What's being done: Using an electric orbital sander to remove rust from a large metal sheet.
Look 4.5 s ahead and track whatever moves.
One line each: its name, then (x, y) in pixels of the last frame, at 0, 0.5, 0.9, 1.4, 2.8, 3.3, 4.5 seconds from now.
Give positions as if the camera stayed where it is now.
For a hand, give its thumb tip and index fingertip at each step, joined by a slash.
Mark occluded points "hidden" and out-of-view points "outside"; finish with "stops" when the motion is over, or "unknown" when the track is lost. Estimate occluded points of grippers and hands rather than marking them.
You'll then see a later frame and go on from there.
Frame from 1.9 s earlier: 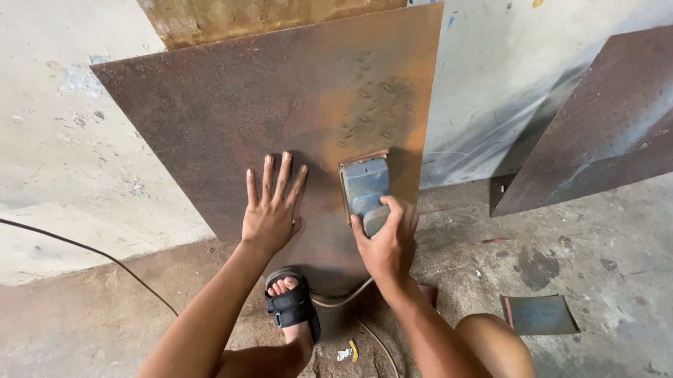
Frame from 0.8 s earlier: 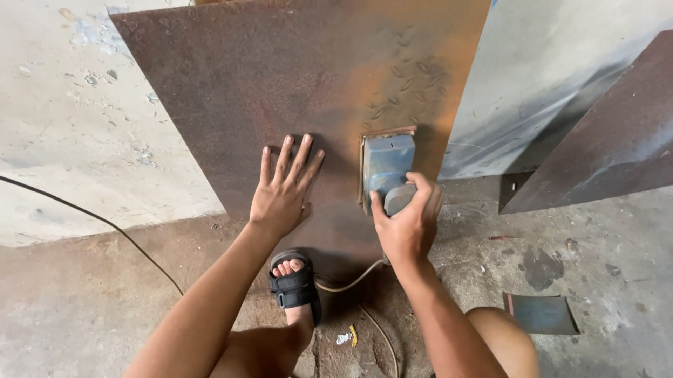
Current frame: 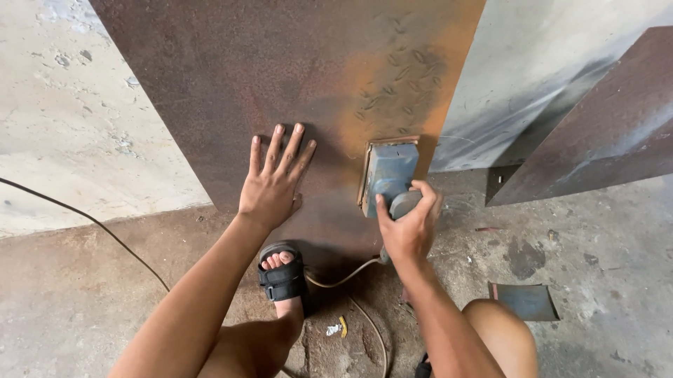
blue electric orbital sander: (391, 177) (381, 181) (384, 180) (376, 177) (375, 172) (378, 170) (408, 160)
right hand: (380, 201)/(416, 184) (371, 203)/(405, 185) (386, 195)/(404, 184) (374, 192)/(390, 182) (373, 188)/(389, 179) (377, 186)/(391, 177) (416, 170)/(434, 162)

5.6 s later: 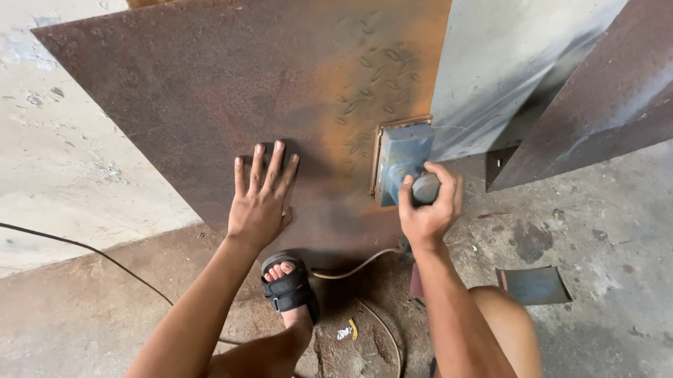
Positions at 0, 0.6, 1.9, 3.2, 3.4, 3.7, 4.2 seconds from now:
blue electric orbital sander: (406, 161) (415, 156) (413, 150) (431, 146) (419, 151) stops
right hand: (411, 175)/(427, 166) (424, 170)/(439, 160) (420, 162)/(436, 152) (445, 157)/(460, 147) (431, 165)/(444, 155) stops

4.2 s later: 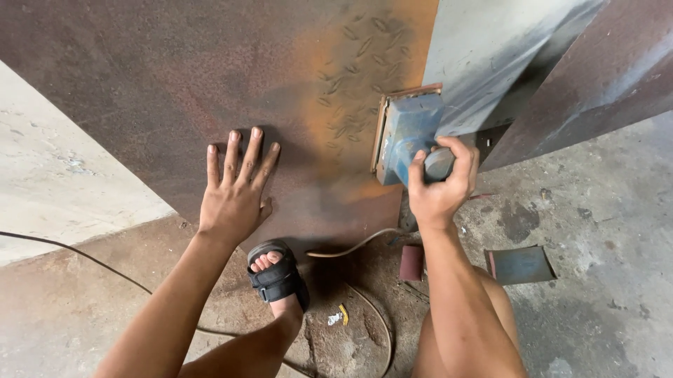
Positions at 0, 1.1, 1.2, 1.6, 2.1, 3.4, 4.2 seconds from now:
blue electric orbital sander: (411, 135) (395, 136) (390, 134) (402, 120) (416, 120) (402, 135) (402, 135)
right hand: (424, 149)/(440, 140) (403, 154)/(420, 142) (396, 151)/(414, 138) (414, 135)/(429, 124) (429, 131)/(445, 121) (411, 151)/(427, 141) (410, 152)/(425, 141)

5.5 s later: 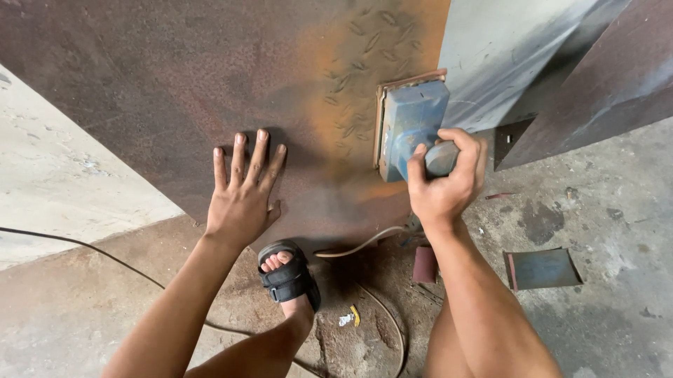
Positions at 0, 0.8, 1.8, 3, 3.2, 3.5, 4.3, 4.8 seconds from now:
blue electric orbital sander: (414, 128) (433, 128) (412, 137) (420, 144) (412, 154) (419, 151) (412, 160) (410, 162)
right hand: (427, 143)/(443, 133) (443, 143)/(462, 132) (423, 156)/(440, 143) (430, 161)/(446, 154) (420, 175)/(434, 167) (429, 171)/(443, 162) (421, 177)/(436, 171) (418, 179)/(433, 172)

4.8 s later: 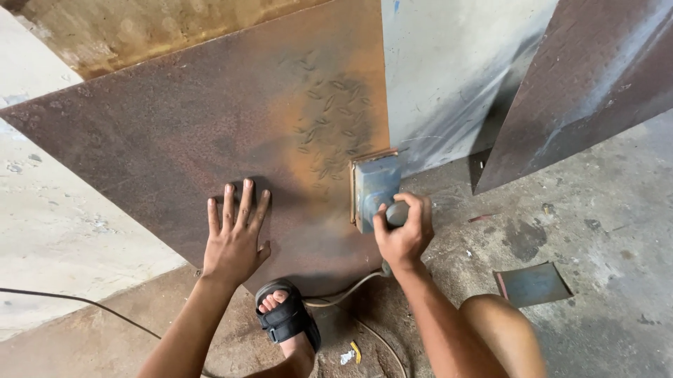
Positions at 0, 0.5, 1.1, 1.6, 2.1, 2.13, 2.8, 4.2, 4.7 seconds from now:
blue electric orbital sander: (376, 191) (380, 191) (378, 193) (376, 196) (372, 198) (369, 200) (366, 203) (369, 205) (374, 208)
right hand: (386, 205)/(396, 198) (392, 203)/(402, 197) (393, 203)/(403, 197) (389, 206)/(400, 201) (382, 211)/(392, 205) (378, 214)/(388, 208) (372, 219)/(382, 212) (376, 220)/(385, 213) (384, 220)/(394, 213)

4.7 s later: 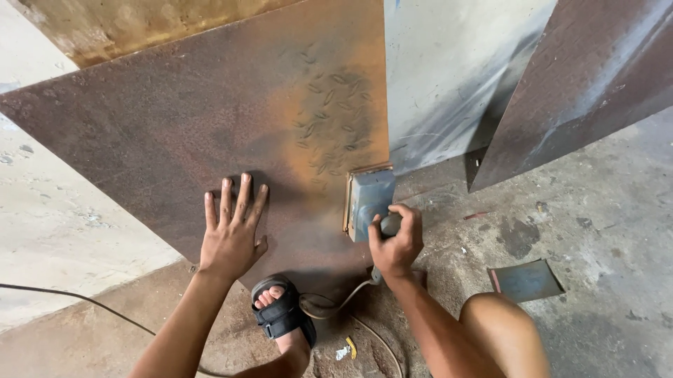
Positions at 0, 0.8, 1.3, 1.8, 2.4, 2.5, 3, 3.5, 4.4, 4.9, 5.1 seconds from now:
blue electric orbital sander: (371, 204) (380, 195) (379, 191) (371, 192) (356, 188) (347, 192) (342, 189) (331, 192) (319, 196) (326, 191) (325, 181)
right hand: (381, 215)/(391, 209) (392, 206)/(402, 199) (391, 204)/(402, 195) (380, 205)/(390, 196) (364, 207)/(374, 197) (354, 213)/(363, 203) (348, 212)/(355, 201) (335, 212)/(343, 203) (322, 218)/(328, 210) (330, 212)/(338, 205) (326, 200)/(335, 192)

